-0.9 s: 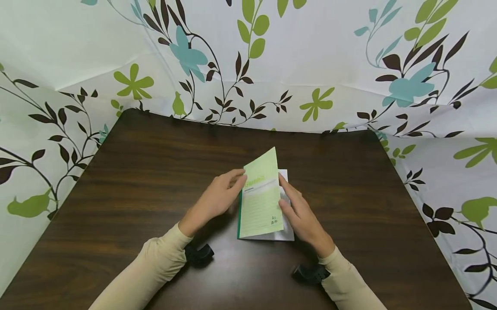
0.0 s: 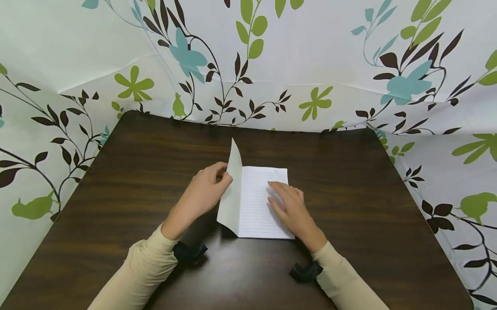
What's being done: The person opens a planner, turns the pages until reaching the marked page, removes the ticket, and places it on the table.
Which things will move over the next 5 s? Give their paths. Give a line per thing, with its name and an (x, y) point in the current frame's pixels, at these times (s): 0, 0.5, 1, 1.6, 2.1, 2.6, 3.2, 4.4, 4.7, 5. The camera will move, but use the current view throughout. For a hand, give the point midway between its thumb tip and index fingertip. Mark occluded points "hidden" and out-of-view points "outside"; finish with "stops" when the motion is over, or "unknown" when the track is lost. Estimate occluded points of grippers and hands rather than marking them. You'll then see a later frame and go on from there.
green notebook planner: (250, 200) (240, 199) stops
left hand: (227, 171) (199, 183) (193, 189) (193, 190) (193, 190) (193, 191) (192, 191) (190, 188) stops
right hand: (265, 193) (280, 187) (279, 188) (280, 180) (279, 183) (284, 168) (270, 180) (228, 224) (234, 219) (228, 223)

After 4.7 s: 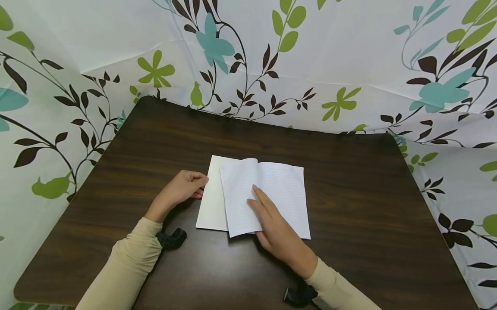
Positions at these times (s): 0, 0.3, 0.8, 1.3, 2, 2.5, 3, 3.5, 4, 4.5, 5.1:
right hand: (251, 217) (244, 220) (233, 226) (256, 204) (296, 183) (297, 182) (297, 178) (284, 190) (272, 207) (257, 224) (251, 216)

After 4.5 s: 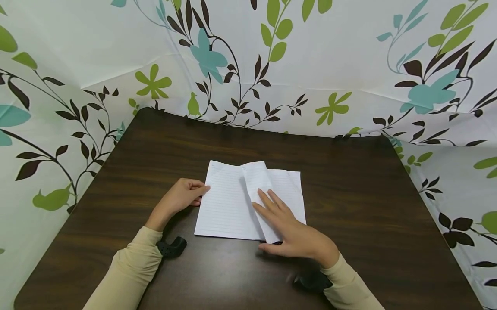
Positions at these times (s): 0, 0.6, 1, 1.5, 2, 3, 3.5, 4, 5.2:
right hand: (253, 228) (248, 221) (246, 219) (229, 230) (225, 231) (287, 188) (290, 186) stops

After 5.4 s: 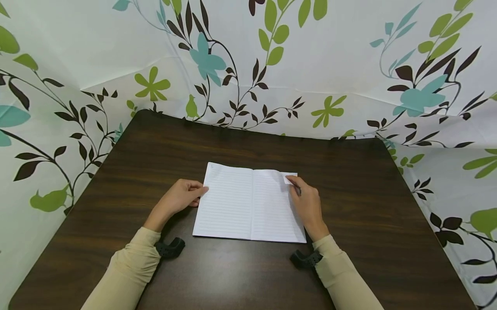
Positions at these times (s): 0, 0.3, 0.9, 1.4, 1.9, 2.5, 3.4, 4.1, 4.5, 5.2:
pink paper ticket: hidden hidden (281, 190) (281, 190) (281, 190) (281, 190) (281, 190) (281, 190) (281, 190) (278, 205)
right hand: (288, 183) (279, 190) (281, 187) (276, 199) (264, 216) (253, 221) (231, 227) (219, 234) (246, 208) (284, 199)

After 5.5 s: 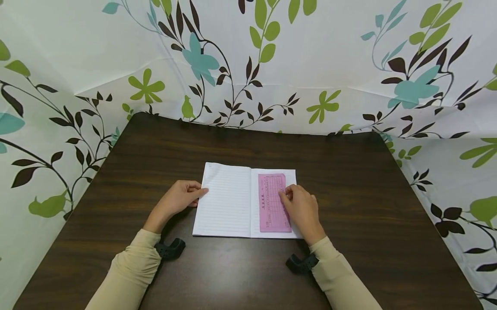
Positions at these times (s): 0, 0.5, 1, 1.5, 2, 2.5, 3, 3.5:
green notebook planner: (250, 201) (250, 202) (250, 202) (250, 201) (250, 201) (252, 198) (275, 201) (276, 199)
pink paper ticket: (273, 202) (292, 202) (328, 201) (340, 204) stops
left hand: (203, 194) (202, 192) (201, 191) (201, 192) (201, 188) (220, 166) (273, 174) (296, 182)
right hand: (282, 196) (300, 189) (339, 189) (353, 197) (315, 184) (294, 192) stops

